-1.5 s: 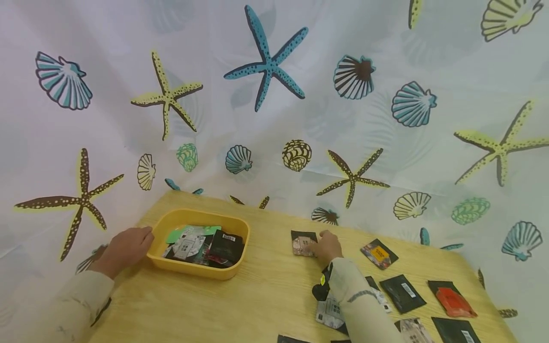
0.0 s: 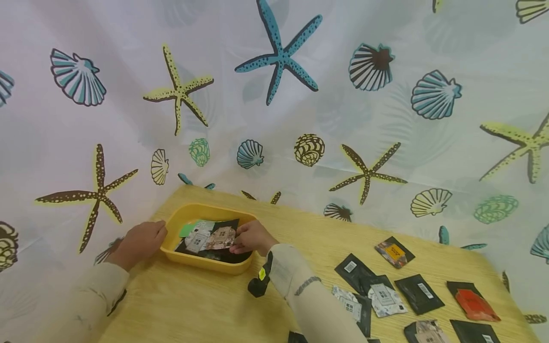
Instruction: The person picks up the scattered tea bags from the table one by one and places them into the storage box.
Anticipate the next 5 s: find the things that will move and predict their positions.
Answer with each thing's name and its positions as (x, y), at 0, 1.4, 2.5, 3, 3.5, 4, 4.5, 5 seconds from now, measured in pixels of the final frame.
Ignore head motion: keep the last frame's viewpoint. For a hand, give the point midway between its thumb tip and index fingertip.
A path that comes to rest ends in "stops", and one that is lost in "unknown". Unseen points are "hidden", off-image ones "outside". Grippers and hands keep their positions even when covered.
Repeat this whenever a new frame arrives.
white house-print tea bag: (349, 305) (345, 305) (249, 232) (259, 244) stops
white house-print tea bag: (383, 296) (383, 296) (383, 296) (383, 296) (383, 296) (385, 294) (382, 285) (276, 240)
left hand: (170, 228) (171, 229) (171, 229) (171, 229) (171, 231) (172, 231) (184, 230) (184, 231)
right hand: (239, 234) (344, 292) (261, 236) (261, 236) (362, 258) (386, 285) (385, 272) (292, 239)

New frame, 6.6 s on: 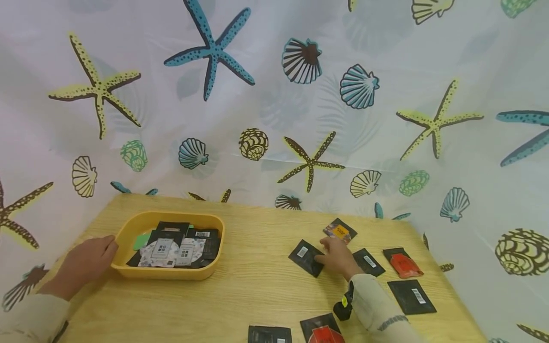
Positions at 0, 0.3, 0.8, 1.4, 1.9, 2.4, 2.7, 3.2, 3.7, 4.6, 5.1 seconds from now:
black tea bag with barcode: (306, 258) (304, 254) (305, 254) (239, 236) (202, 240) stops
black tea bag with barcode: (269, 335) (269, 335) (269, 335) (269, 335) (269, 335) (269, 335) (263, 333) (256, 323) (213, 250) (175, 237) (175, 237)
right hand: (318, 246) (312, 245) (313, 246) (255, 229) (228, 235) (261, 295) (263, 325) (262, 310) (231, 243) (256, 241) (360, 246)

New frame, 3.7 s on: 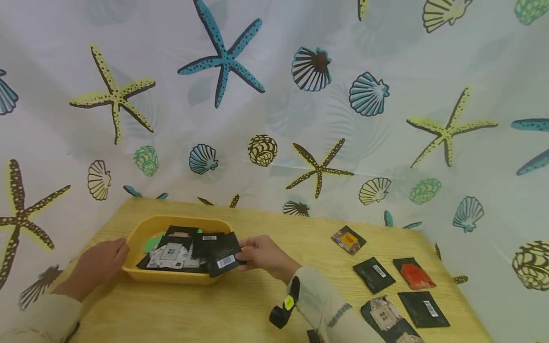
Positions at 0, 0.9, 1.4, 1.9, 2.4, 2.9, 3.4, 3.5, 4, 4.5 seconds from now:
black tea bag with barcode: (221, 254) (184, 241) (184, 241) (184, 241) (184, 241) (184, 241) hidden hidden hidden hidden
black tea bag with barcode: (374, 274) (374, 274) (374, 274) (371, 272) (350, 260) (231, 237) (182, 239) (177, 237) stops
right hand: (239, 248) (265, 247) (369, 253) (372, 264) (356, 255) (248, 236) (199, 241) (197, 241) (262, 259) (323, 309)

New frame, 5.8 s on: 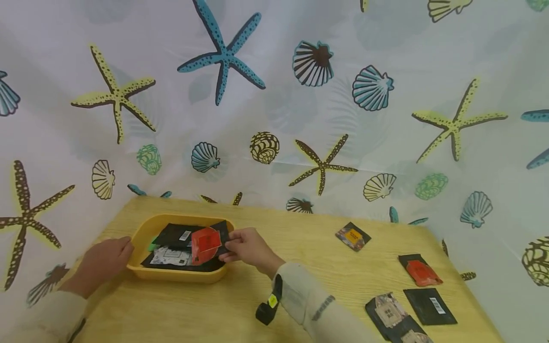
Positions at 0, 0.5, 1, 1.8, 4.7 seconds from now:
red and black tea bag: (208, 242) (151, 249) stops
beige house-print tea bag: (413, 333) (413, 333) (410, 334) (404, 334) (208, 234)
right hand: (229, 242) (200, 246) (328, 255) (404, 328) unknown

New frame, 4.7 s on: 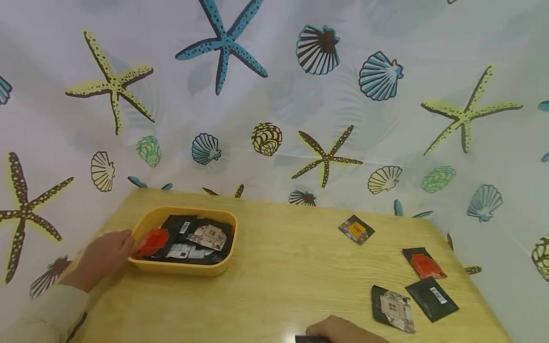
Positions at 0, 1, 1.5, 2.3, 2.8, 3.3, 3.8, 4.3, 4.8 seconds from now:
green house-print tea bag: hidden hidden hidden hidden (284, 295) (201, 237) (185, 246) stops

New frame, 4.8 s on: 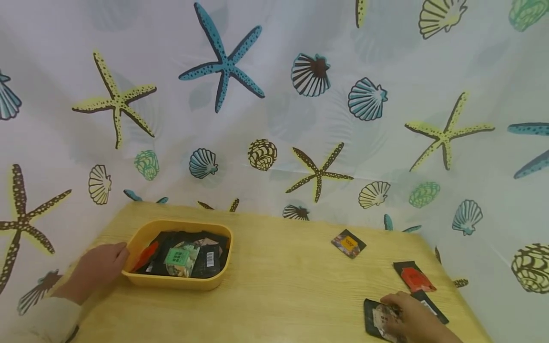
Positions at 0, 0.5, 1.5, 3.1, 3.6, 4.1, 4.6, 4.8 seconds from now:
beige house-print tea bag: (382, 320) (368, 314) (224, 248) (209, 248) stops
black tea bag with barcode: (430, 306) (430, 306) (430, 306) (430, 306) (421, 312) (409, 309) (361, 269) (335, 253)
right hand: (376, 305) (370, 299) (240, 243) (415, 287) (423, 309) (414, 301) (372, 263) (348, 251)

